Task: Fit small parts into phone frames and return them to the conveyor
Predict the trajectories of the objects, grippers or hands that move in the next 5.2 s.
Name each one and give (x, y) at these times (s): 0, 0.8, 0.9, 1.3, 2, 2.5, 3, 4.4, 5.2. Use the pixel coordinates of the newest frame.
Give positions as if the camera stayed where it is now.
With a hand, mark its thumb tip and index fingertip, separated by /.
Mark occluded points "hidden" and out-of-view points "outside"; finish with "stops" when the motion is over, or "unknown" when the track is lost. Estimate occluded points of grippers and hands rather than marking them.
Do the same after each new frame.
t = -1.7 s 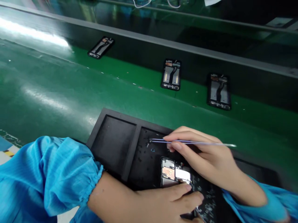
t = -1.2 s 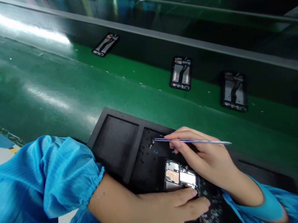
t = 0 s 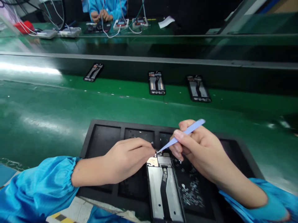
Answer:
lavender tweezers: (182, 135) (181, 135) (186, 134) (188, 137) (180, 134) (180, 135) (208, 130) (166, 69) (227, 66)
phone frame with black flex cable: (165, 191) (165, 191) (165, 191) (165, 191) (165, 191) (165, 191) (165, 191) (162, 72) (184, 89)
phone frame with yellow strips: (157, 83) (157, 83) (157, 83) (157, 83) (157, 83) (157, 83) (157, 83) (157, 83) (190, 82)
left hand: (150, 154)/(155, 153) (151, 153)/(154, 151) (151, 153)/(153, 149) (152, 153)/(152, 149) (146, 148)/(152, 152) (150, 151)/(153, 154) (149, 151)/(152, 151) (146, 152)/(146, 153) (155, 151)/(149, 151)
right hand: (173, 130)/(181, 133) (174, 129)/(180, 133) (179, 129)/(184, 133) (178, 133)/(185, 138) (167, 133)/(173, 136) (169, 135)/(173, 138) (191, 127)/(184, 124) (152, 83)/(157, 79) (195, 80)/(204, 77)

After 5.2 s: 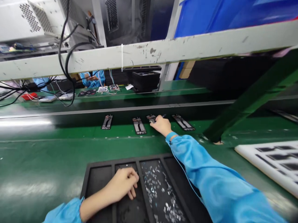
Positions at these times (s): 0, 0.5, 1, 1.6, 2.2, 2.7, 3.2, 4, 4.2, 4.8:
lavender tweezers: (162, 117) outside (173, 210) (170, 184) (166, 192) (157, 167) (155, 171) (155, 171) (156, 172) (157, 166)
phone frame with yellow strips: (154, 122) (155, 220) (157, 221) (154, 204) (150, 202) (150, 203) (150, 203) (149, 202) (149, 202) (149, 205)
left hand: (139, 179)/(137, 182) (141, 189)/(141, 189) (136, 194)/(140, 189) (136, 191)/(140, 189) (137, 190)/(140, 188) (138, 188)/(142, 189) stops
right hand: (151, 124)/(156, 122) outside unknown

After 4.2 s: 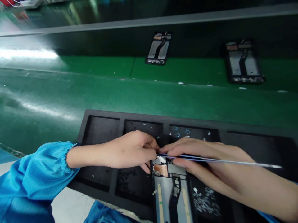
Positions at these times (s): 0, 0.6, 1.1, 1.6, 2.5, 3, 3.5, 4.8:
lavender tweezers: (218, 161) (237, 155) (187, 197) (168, 196) (165, 208) (177, 216) (147, 208) (223, 169)
phone frame with yellow strips: (172, 192) (172, 200) outside (158, 222) outside outside outside outside
left hand: (153, 156)/(161, 160) (155, 158)/(160, 160) (158, 158)/(157, 161) (157, 157)/(156, 161) (147, 136)/(146, 144) (141, 121)/(141, 130) (141, 119)/(139, 128) (161, 157)/(158, 153)
right hand: (179, 161)/(169, 156) (187, 151)/(177, 150) (159, 191)/(151, 191) (149, 186)/(140, 190) (147, 202)/(137, 202) (150, 203)/(139, 199) (139, 202)/(119, 201) (199, 165)/(181, 161)

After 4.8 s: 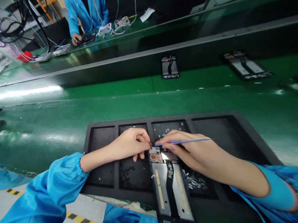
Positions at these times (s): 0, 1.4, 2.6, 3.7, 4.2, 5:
lavender tweezers: (183, 142) (170, 134) (212, 44) hidden (198, 138) (198, 132)
phone frame with yellow strips: (169, 185) (175, 190) (168, 172) (128, 77) (139, 80) (139, 80)
phone frame with black flex cable: (170, 68) (170, 68) (186, 60) hidden (167, 183) (167, 181)
left hand: (150, 148)/(148, 146) (147, 148)/(147, 145) (150, 145)/(142, 146) (136, 79)/(120, 60) (152, 94)/(151, 92) (165, 152)/(159, 145)
right hand: (167, 142)/(161, 146) (164, 140)/(160, 146) (187, 57)/(195, 52) unknown

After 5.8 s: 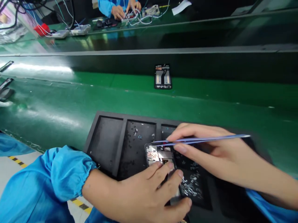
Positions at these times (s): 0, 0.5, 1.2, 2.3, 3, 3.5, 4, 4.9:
lavender tweezers: (201, 139) (180, 140) (235, 137) (203, 167) (188, 170) (175, 132) (175, 139) (162, 131)
phone frame with black flex cable: (164, 178) (163, 176) (161, 172) (165, 173) (165, 173) (165, 173) (166, 175) (166, 170)
left hand: outside/(191, 202) (178, 218)/(190, 198) (173, 212)/(189, 198) (173, 203)/(190, 197) (174, 203)/(190, 197) (175, 202)/(189, 197) (173, 203)/(189, 200) (174, 198)/(185, 193)
right hand: (175, 147)/(168, 144) (165, 145)/(160, 147) (208, 135)/(205, 136) (192, 158)/(186, 157) (198, 168)/(182, 159) (157, 138)/(153, 139) (155, 141)/(151, 142) (149, 134)/(145, 135)

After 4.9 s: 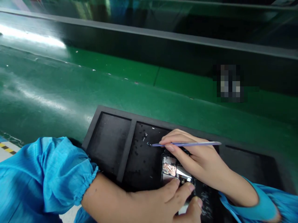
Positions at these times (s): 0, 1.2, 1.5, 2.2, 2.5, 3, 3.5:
lavender tweezers: (186, 144) (233, 170) (218, 161) (212, 146) (205, 140) (218, 147) (212, 143)
phone frame with black flex cable: (178, 185) (182, 200) stops
left hand: (189, 222)/(198, 213) (192, 211)/(175, 204) (159, 149)/(164, 152) (164, 155)/(165, 157) (163, 153)/(162, 155) (166, 154)/(163, 157) (166, 155)/(165, 157)
right hand: (167, 145)/(160, 145) (194, 153)/(207, 171) (200, 151)/(203, 158) (198, 143)/(210, 149) (190, 137)/(204, 143) (201, 148)/(209, 153) (195, 142)/(199, 149)

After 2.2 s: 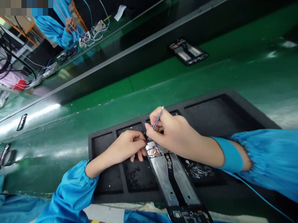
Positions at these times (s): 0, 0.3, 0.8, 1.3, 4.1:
lavender tweezers: (156, 123) (155, 120) (154, 123) (155, 120) (170, 110)
right hand: (150, 126)/(154, 126) (147, 123)/(154, 123) (144, 129)/(153, 130) (145, 127)/(152, 129) (160, 98)/(165, 117)

